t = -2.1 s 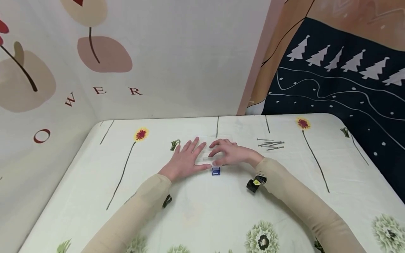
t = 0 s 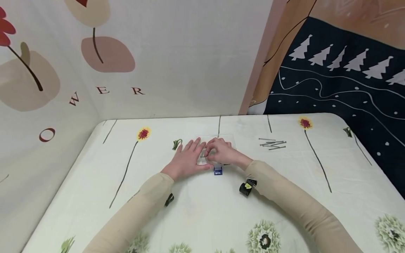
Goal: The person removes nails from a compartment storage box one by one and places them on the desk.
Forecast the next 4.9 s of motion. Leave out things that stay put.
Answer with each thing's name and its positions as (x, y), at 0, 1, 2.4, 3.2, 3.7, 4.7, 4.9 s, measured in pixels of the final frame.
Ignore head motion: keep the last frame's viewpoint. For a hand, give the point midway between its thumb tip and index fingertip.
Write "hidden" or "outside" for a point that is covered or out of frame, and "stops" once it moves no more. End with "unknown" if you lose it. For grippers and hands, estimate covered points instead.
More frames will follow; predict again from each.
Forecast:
long gray nail: (206, 156) (216, 146) (252, 150) (268, 150) hidden hidden hidden
right hand: (201, 159) (209, 147) (248, 151) (264, 151) (264, 148) (255, 143) (250, 144)

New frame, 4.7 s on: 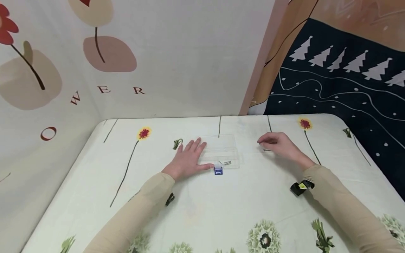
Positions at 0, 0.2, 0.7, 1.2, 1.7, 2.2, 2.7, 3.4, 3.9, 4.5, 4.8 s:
right hand: (255, 143) (251, 144) (239, 147) (231, 154) (226, 158) (225, 166) (227, 169) (228, 168) (228, 167) (228, 163) (228, 161)

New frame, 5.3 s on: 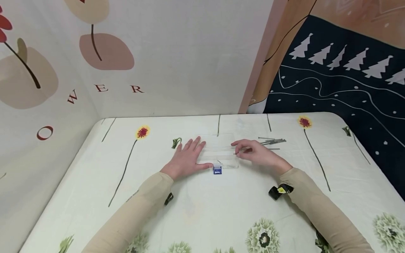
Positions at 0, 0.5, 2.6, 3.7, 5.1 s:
short thin nail: (235, 154) (243, 152) (282, 149) (287, 152) hidden
right hand: (232, 155) (239, 153) (277, 150) (284, 150) (254, 143)

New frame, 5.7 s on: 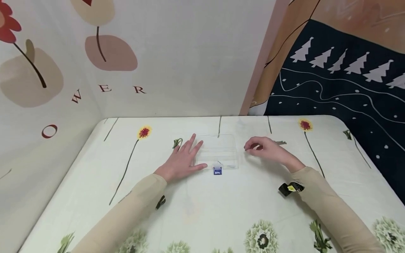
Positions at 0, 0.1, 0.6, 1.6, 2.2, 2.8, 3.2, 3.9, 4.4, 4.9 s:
right hand: (241, 151) (238, 152) (229, 160) (228, 168) (229, 169) (226, 168) stops

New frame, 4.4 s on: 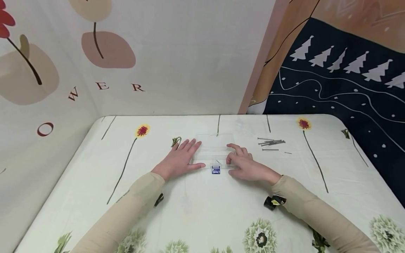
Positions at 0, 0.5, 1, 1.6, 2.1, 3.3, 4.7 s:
short thin nail: hidden (230, 165) (230, 163) (234, 155) (241, 154) (264, 151) (287, 153)
right hand: (224, 170) (224, 168) (225, 166) (229, 156) (237, 152) (260, 149) (282, 150)

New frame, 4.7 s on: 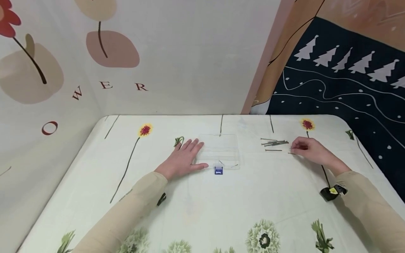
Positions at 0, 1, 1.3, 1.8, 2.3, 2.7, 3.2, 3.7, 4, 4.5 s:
right hand: (286, 150) (281, 148) (274, 148) (257, 151) (246, 155) (239, 155) (233, 162) (232, 164) (233, 165) (231, 167)

